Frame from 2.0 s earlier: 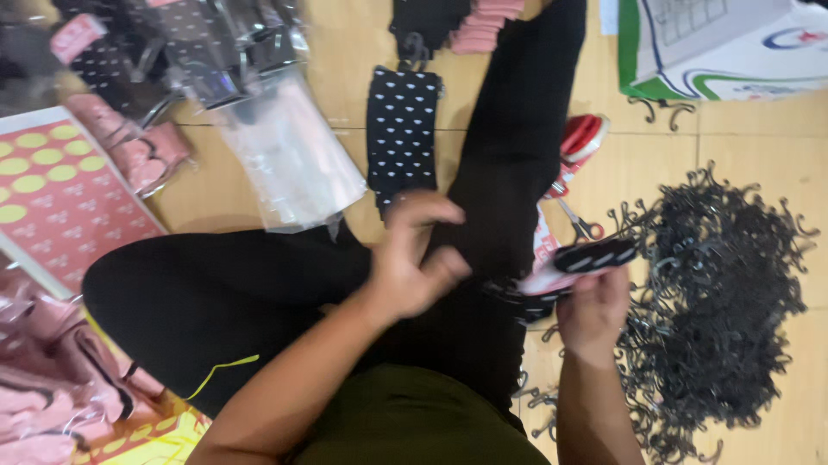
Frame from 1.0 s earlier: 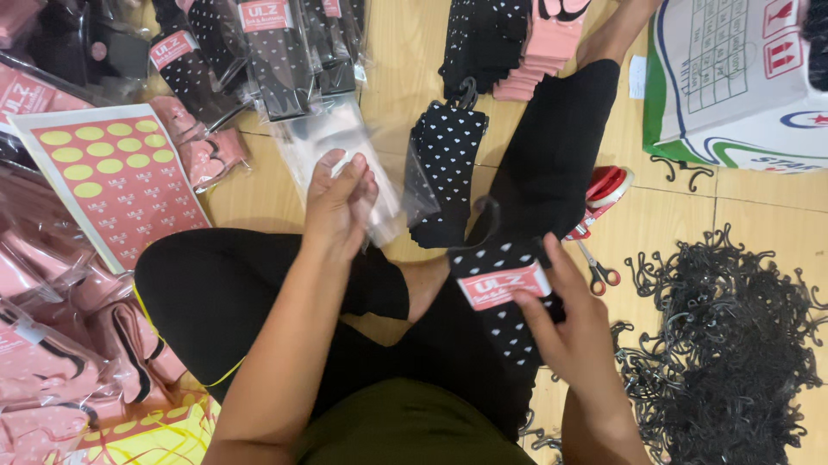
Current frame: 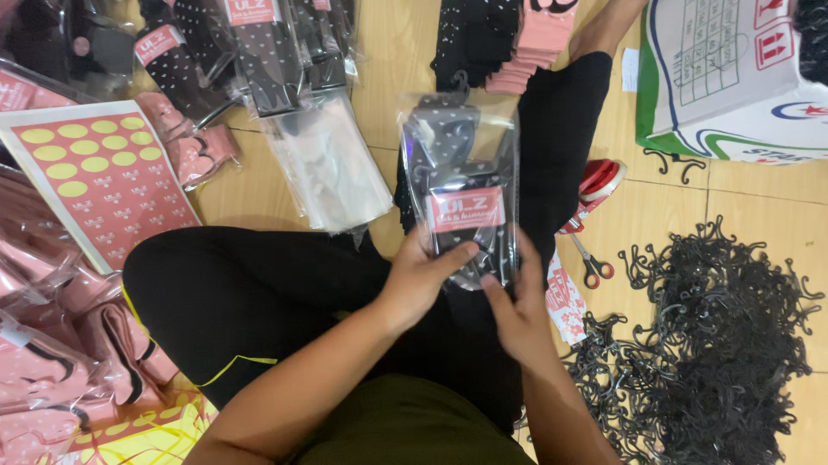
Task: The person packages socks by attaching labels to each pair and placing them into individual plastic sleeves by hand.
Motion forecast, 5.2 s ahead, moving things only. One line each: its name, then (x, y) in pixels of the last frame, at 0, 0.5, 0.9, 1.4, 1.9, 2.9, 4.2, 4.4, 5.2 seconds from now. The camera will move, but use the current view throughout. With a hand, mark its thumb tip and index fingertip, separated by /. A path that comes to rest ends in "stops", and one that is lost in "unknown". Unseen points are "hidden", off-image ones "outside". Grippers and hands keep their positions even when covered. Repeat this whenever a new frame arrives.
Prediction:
black heart-patterned sock pair: (468, 235) (515, 274) (529, 316) (579, 255) (516, 305) (513, 306) (326, 16) outside hidden
clear plastic sleeve: (461, 187) (514, 235) (530, 303) (575, 258) (521, 287) (512, 300) (326, 19) outside hidden
black heart-patterned sock pair: (437, 136) (437, 136) (437, 136) (437, 136) (437, 136) (437, 136) (437, 136) (452, 156) (534, 289)
left hand: (478, 245)/(467, 212) (488, 230)/(520, 228) (536, 316)/(534, 276) (499, 317)/(499, 294) (522, 296)/(521, 273) (489, 268)/(522, 250) (295, 102)/outside (337, 150)/(332, 96) (513, 251)/(501, 241)
right hand: (492, 278)/(519, 226) (533, 326)/(532, 331) (566, 262)/(628, 207) (719, 194)/(704, 193) (586, 287)/(599, 274) (587, 221)/(596, 212) (475, 135)/(496, 96) (456, 125)/(474, 105) (534, 343)/(517, 332)

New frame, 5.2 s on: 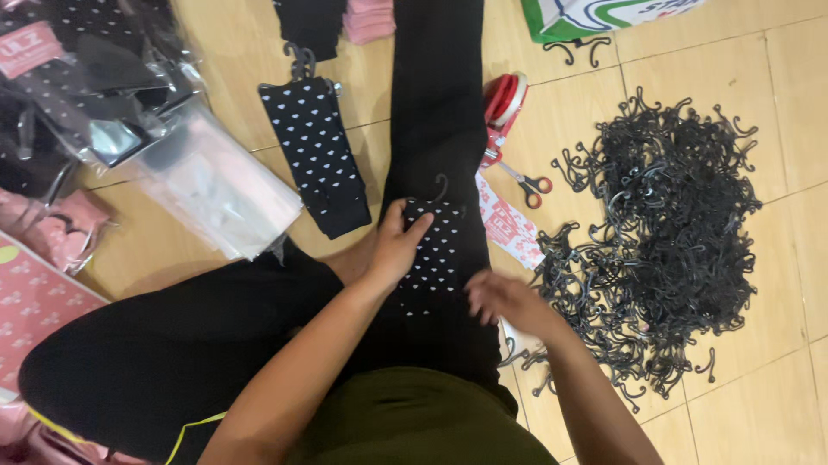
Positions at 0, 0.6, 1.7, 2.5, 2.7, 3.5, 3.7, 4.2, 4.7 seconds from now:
black heart-patterned sock pair: (431, 262) (436, 268) (440, 265) (453, 259) (442, 257) (455, 267) (450, 264) (368, 159) (376, 172)
pink and white paper label: (507, 222) (504, 220) (415, 244) (449, 240) (437, 237) (447, 267) (441, 264) (343, 154) (373, 151)
clear plastic sleeve: hidden hidden hidden hidden hidden hidden hidden (181, 192) (225, 188)
left hand: (431, 212)/(419, 205) (442, 243)/(428, 209) (431, 235)/(422, 217) (442, 242)/(435, 213) (436, 241)/(430, 216) (443, 281)/(461, 276) (434, 273)/(453, 274) (266, 231)/(244, 206) (220, 219)/(213, 227)
right hand: (484, 293)/(466, 287) (527, 225)/(528, 227) (444, 237)/(457, 223) (460, 240)/(472, 215) (470, 222)/(469, 200) (489, 184)/(470, 165) (475, 263)/(447, 214) (381, 170)/(387, 128) (398, 164)/(401, 117)

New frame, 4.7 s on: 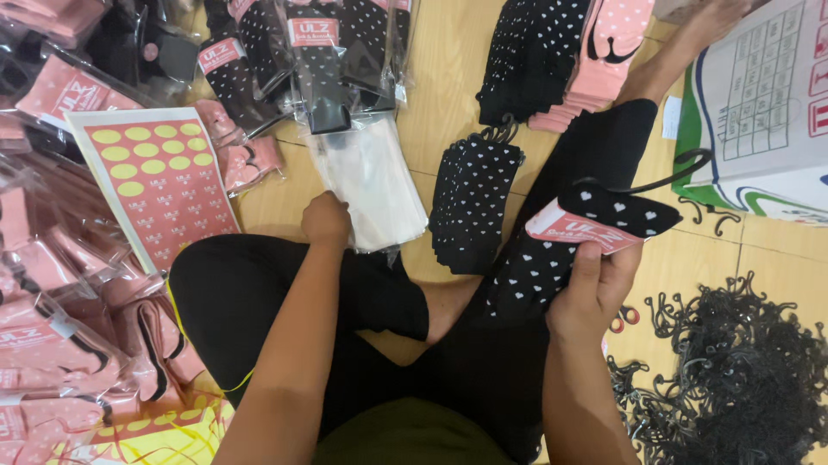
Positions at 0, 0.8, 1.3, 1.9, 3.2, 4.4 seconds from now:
black heart-patterned sock pair: (569, 245) (477, 292) (478, 287) (463, 268) (476, 319) (550, 345)
pink and white paper label: (580, 230) (471, 279) (479, 266) (452, 238) (472, 264) (541, 392)
clear plastic sleeve: (366, 183) (403, 201) (455, 195) (452, 212) (479, 315) (562, 335)
left hand: (343, 204)/(334, 207) (379, 175)/(361, 178) (435, 196)/(429, 171) (448, 227)/(423, 195) (478, 320)/(468, 273) (547, 294)/(568, 287)
right hand: (596, 249)/(613, 215) (494, 295)/(498, 247) (497, 285)/(550, 234) (489, 301)/(508, 243) (544, 285)/(562, 243) (616, 315)/(601, 312)

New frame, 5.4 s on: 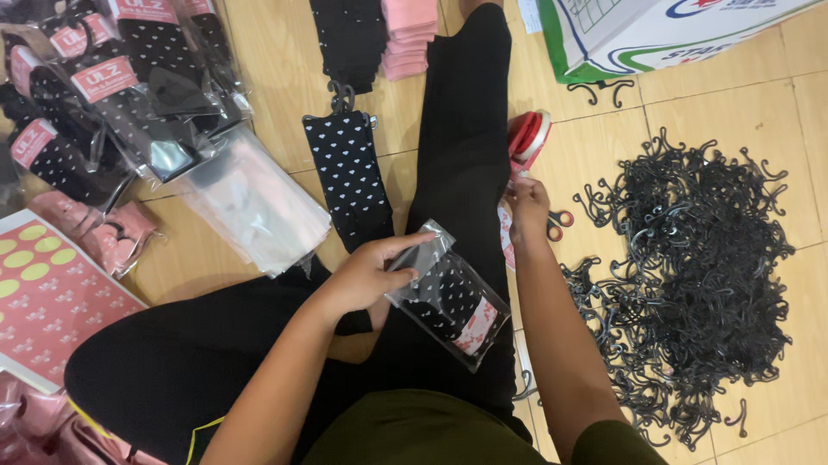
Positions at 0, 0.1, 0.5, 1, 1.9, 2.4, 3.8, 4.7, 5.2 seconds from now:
black heart-patterned sock pair: (448, 300) (448, 297) (449, 289) (202, 163) (147, 94) stops
clear plastic sleeve: (446, 294) (446, 292) (447, 287) (206, 162) (149, 96) stops
black heart-patterned sock pair: (349, 178) (349, 178) (349, 178) (349, 178) (453, 282) (453, 285) (469, 286) (469, 281) (459, 277)
pink and white paper label: hidden hidden hidden hidden (525, 256) (518, 248) (440, 270) (467, 261) (467, 274)
left hand: (413, 272)/(434, 235) (413, 272)/(431, 230) (418, 279)/(433, 226) (143, 245)/(100, 149) (463, 240)/(450, 230) (455, 265)/(446, 235) (451, 260)/(448, 238) (467, 262)/(463, 246) (457, 272)/(451, 258)
right hand: (518, 183)/(517, 179) (519, 187)/(517, 193) (487, 222)/(472, 200) (390, 183)/(390, 155) (491, 345)/(476, 326) (530, 265)/(537, 254) (483, 267)/(489, 251) (475, 264)/(489, 248) (516, 190)/(517, 194)

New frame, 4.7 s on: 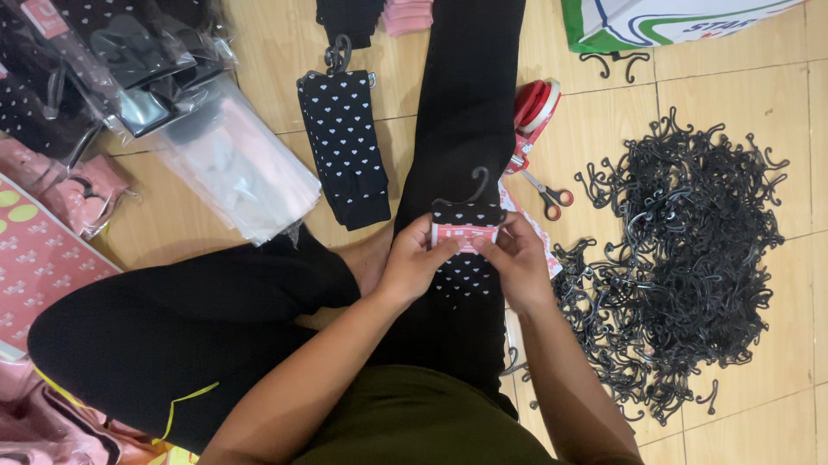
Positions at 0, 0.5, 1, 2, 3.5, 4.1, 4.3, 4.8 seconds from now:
black heart-patterned sock pair: (464, 258) (456, 254) (470, 268) (495, 223) (394, 234) (393, 267) (427, 280) (454, 251)
pink and white paper label: (464, 238) (466, 251) (468, 269) (493, 198) (381, 204) (356, 188) (402, 218) (458, 243)
clear plastic sleeve: hidden hidden (233, 170) (242, 168) (357, 178) (376, 272) (415, 283) (450, 255)
left hand: (464, 239)/(460, 221) (454, 249)/(449, 234) (457, 277)/(480, 281) (216, 201)/(213, 210) (389, 235)/(370, 201) (348, 221)/(378, 218) (405, 258)/(396, 220) (440, 288)/(430, 246)
right hand: (472, 240)/(487, 225) (517, 164)/(517, 169) (494, 267)/(462, 207) (513, 203)/(513, 189) (421, 260)/(440, 189) (420, 379)/(435, 386) (495, 303)/(493, 287) (509, 175)/(502, 188)

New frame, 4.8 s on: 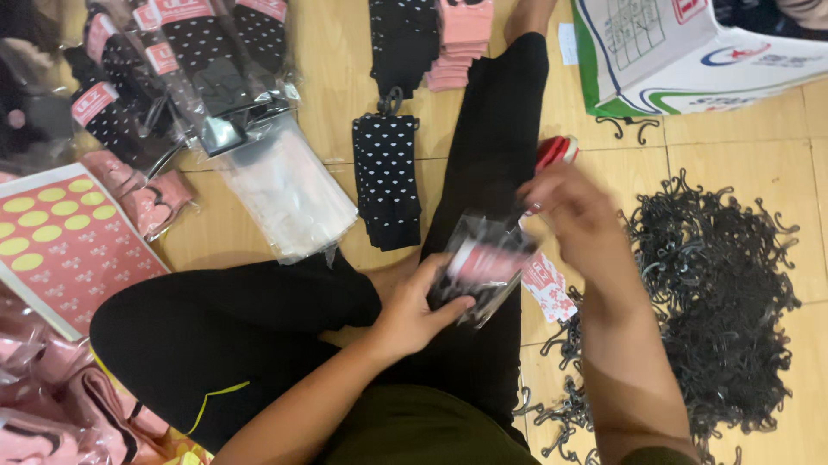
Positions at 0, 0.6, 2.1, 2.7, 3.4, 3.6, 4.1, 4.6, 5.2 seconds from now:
black heart-patterned sock pair: (481, 271) (481, 296) (469, 291) (420, 215) (337, 49) stops
pink and white paper label: (486, 264) (476, 347) (493, 320) (413, 172) outside outside hidden hidden hidden
clear plastic sleeve: (481, 269) (482, 279) (469, 286) (415, 217) (337, 51) stops
black heart-patterned sock pair: (388, 181) (388, 181) (388, 181) (388, 181) (397, 182) (394, 183) (463, 287) (469, 285) (474, 290)
pink and white paper label: hidden hidden hidden hidden hidden hidden (546, 266) (534, 260) (466, 255)
left hand: (470, 300)/(462, 261) (488, 279)/(485, 254) (445, 269)/(461, 227) (277, 240)/(282, 168) (280, 211)/(244, 208) (311, 185)/(291, 166) (476, 231)/(465, 226) (484, 267)/(475, 232) (484, 267)/(467, 239)
right hand: (540, 198)/(534, 208) (532, 257)/(533, 249) (529, 214)/(523, 211) (457, 207)/(441, 179) (396, 146)/(416, 139) (399, 152)/(416, 149) (508, 335)/(494, 320) (544, 278)/(553, 277) (501, 261)/(505, 239)

